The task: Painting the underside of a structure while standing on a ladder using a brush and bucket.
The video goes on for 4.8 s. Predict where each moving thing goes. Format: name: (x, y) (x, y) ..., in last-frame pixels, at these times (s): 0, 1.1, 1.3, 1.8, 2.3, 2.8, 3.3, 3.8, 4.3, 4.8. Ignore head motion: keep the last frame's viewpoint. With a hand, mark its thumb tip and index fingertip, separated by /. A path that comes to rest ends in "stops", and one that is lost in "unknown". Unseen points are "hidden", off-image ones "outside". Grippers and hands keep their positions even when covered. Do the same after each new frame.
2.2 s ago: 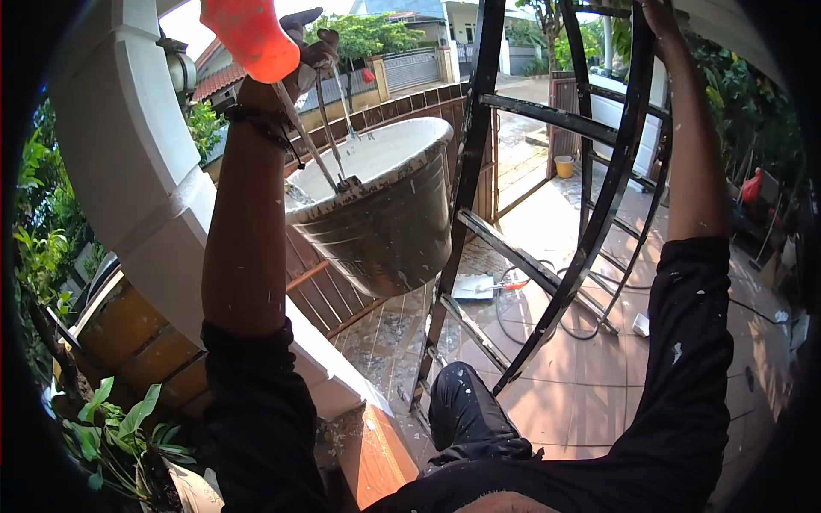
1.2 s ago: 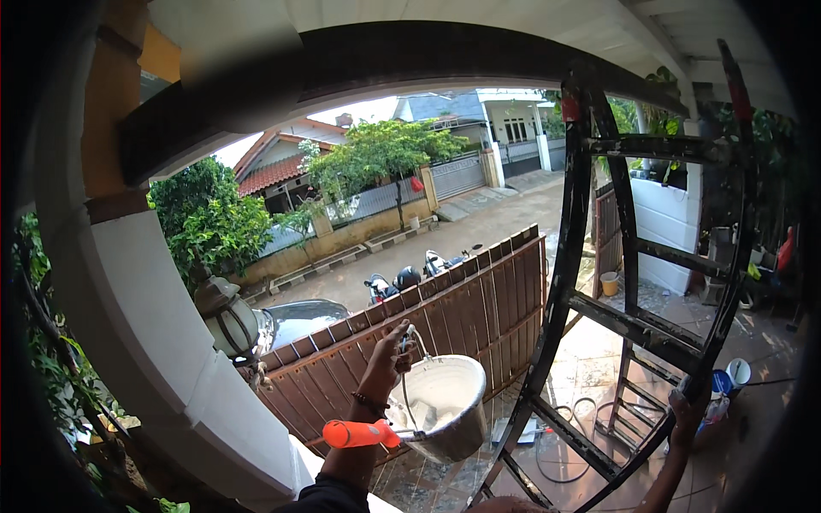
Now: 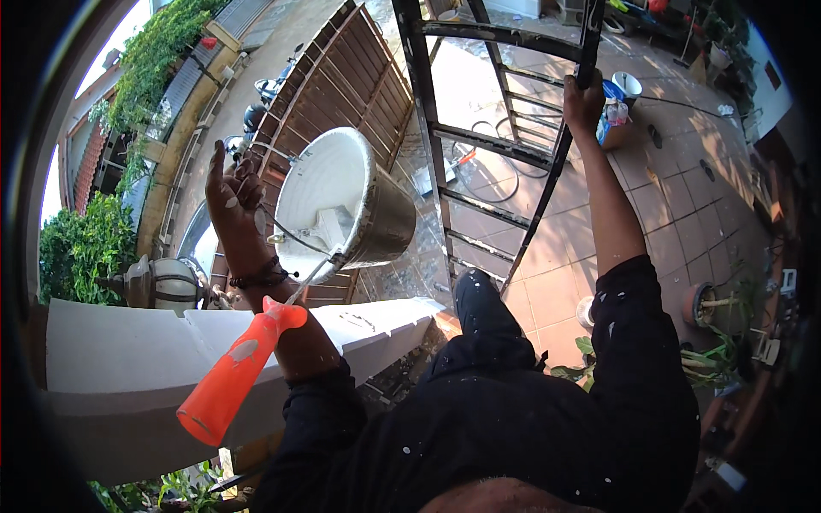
paint bucket with wire handle: (344, 205) (347, 183) (330, 180) (290, 134) (253, 49) outside hidden outside outside outside
paint roller with orange handle: (250, 359) (279, 305) (249, 304) (200, 285) (56, 273) hidden hidden hidden hidden hidden
wide paintbrush: (328, 227) (331, 202) (312, 190) (271, 142) (234, 49) outside hidden outside outside outside
left hand: (215, 149)/(243, 152) (240, 167)/(248, 154) (232, 166)/(245, 161) (208, 124)/(230, 121) (209, 44)/(236, 44) unknown
right hand: (568, 76)/(579, 76) outside outside outside outside outside outside outside stops

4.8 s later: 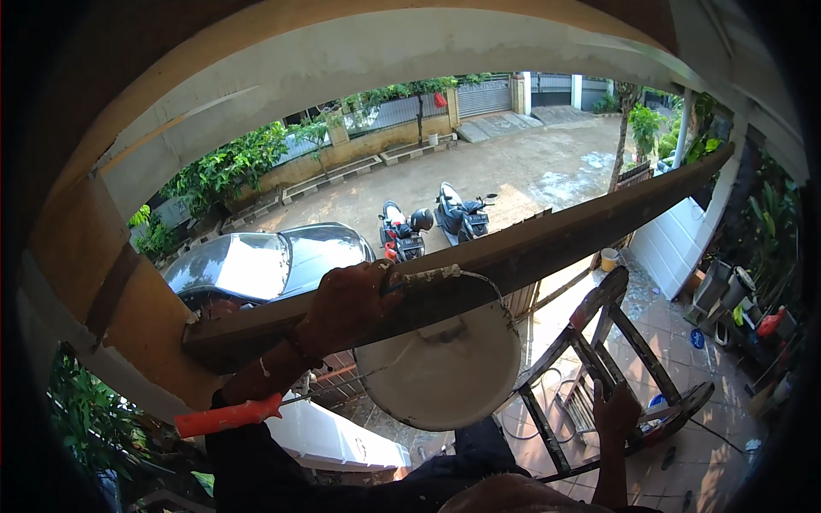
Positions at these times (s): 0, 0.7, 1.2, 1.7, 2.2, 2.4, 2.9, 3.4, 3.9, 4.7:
paint bucket with wire handle: (439, 366) (443, 364) (444, 365) (445, 378) (416, 382) (411, 376) (414, 377) (408, 385) (405, 382) (402, 390)
paint roller with orange handle: (236, 416) (236, 412) (242, 423) (245, 450) (204, 394) (202, 376) (201, 378) (184, 355) (187, 364) (186, 365)
wide paintbrush: (440, 330) (442, 331) (445, 328) (447, 347) (424, 352) (416, 349) (424, 353) (411, 360) (408, 354) (400, 370)
left hand: (401, 294)/(385, 276) (403, 298)/(388, 281) (398, 289)/(386, 278) (346, 315)/(334, 278) (273, 495)/(266, 479) (290, 409)/(268, 396) (351, 288)/(348, 268) (359, 266)/(348, 281) (351, 269)/(340, 278) (353, 263)/(341, 275)
right hand: (600, 386)/(618, 393) (594, 394)/(615, 398) (504, 296)/(520, 261) (426, 296)/(419, 279) (389, 291)/(393, 279) (387, 294)/(395, 275) (378, 282)/(387, 267) (491, 328)/(438, 303) (624, 471)/(625, 470) (426, 377)/(423, 370)

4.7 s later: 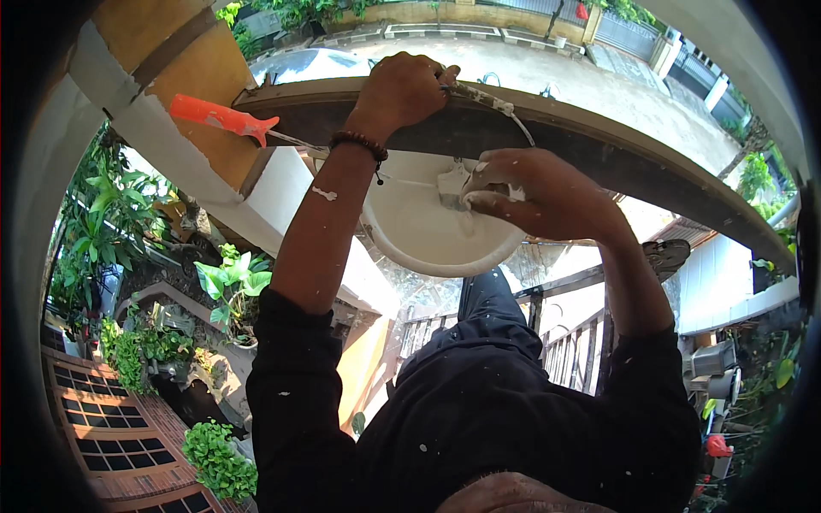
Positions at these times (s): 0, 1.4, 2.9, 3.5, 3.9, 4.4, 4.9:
wide paintbrush: (455, 183) (452, 232) (472, 192) (487, 191) (492, 189) (487, 193) (484, 190)
left hand: (453, 69)/(434, 80) (465, 76)/(441, 92) (466, 84)/(443, 92) (466, 76)/(439, 88) stops
right hand: (479, 203)/(478, 198) (445, 211)/(446, 207) (468, 206)/(472, 186) (488, 193)/(492, 186) stops

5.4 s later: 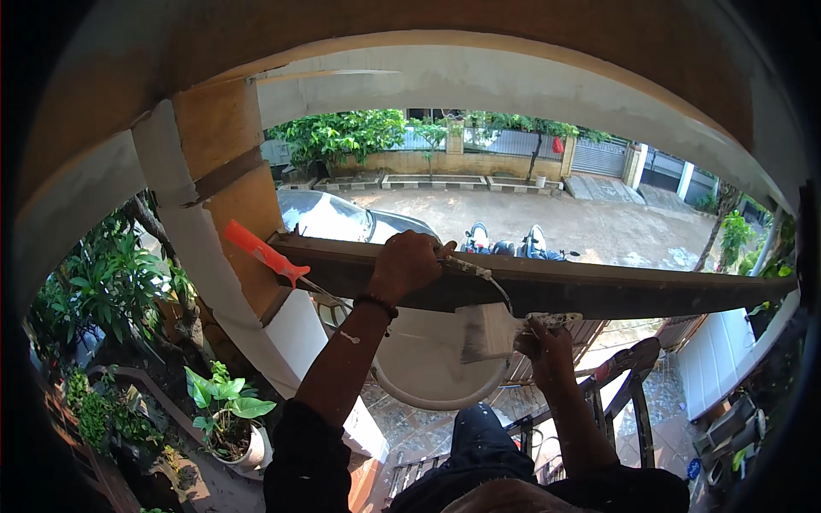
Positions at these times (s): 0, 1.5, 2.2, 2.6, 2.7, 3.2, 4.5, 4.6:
wide paintbrush: (507, 328) outside hidden outside outside outside hidden hidden

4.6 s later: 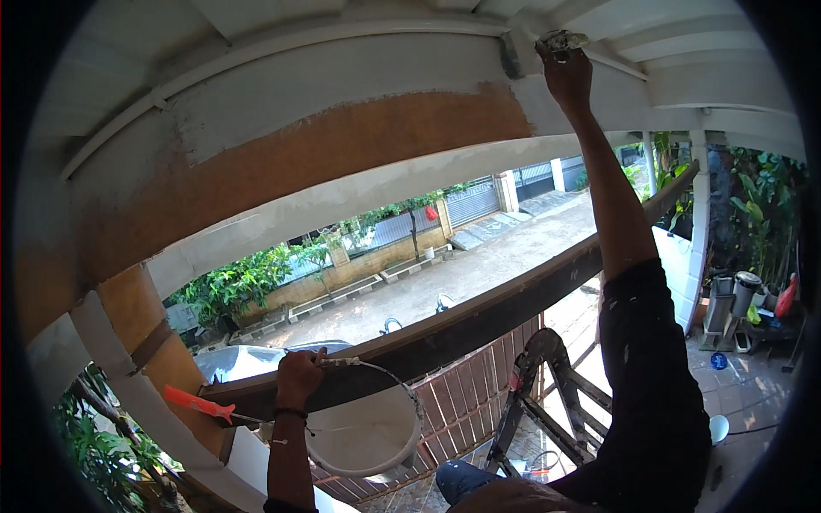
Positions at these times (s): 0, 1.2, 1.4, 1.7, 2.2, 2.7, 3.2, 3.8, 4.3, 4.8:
wide paintbrush: (536, 46) (412, 68) (469, 61) (364, 64) (161, 138) (316, 337) (364, 441) (372, 431) (402, 390) (456, 154)
right hand: (536, 44)/(547, 44) (427, 93)/(415, 73) (469, 86)/(459, 65) (382, 84)/(360, 62) (182, 134)/(159, 130) (323, 355)/(322, 326) (362, 447)/(353, 432) (374, 436)/(368, 422) (425, 380)/(420, 380) (497, 163)/(504, 147)

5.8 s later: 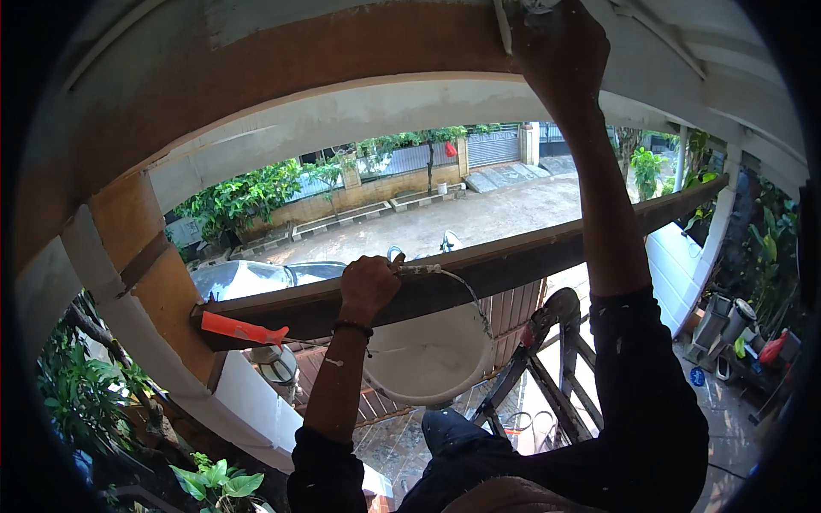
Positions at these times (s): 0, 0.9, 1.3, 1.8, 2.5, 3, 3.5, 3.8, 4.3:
wide paintbrush: (520, 15) (552, 109) (430, 343) (417, 366) (421, 345) (442, 338) (506, 258) (625, 89) outside
right hand: (517, 3)/outside (594, 114)/(589, 96) (433, 344)/(436, 328) (423, 371)/(421, 357) (427, 352)/(424, 337) (447, 332)/(450, 321) (537, 257)/(529, 249) (656, 106)/(658, 98) (421, 8)/outside

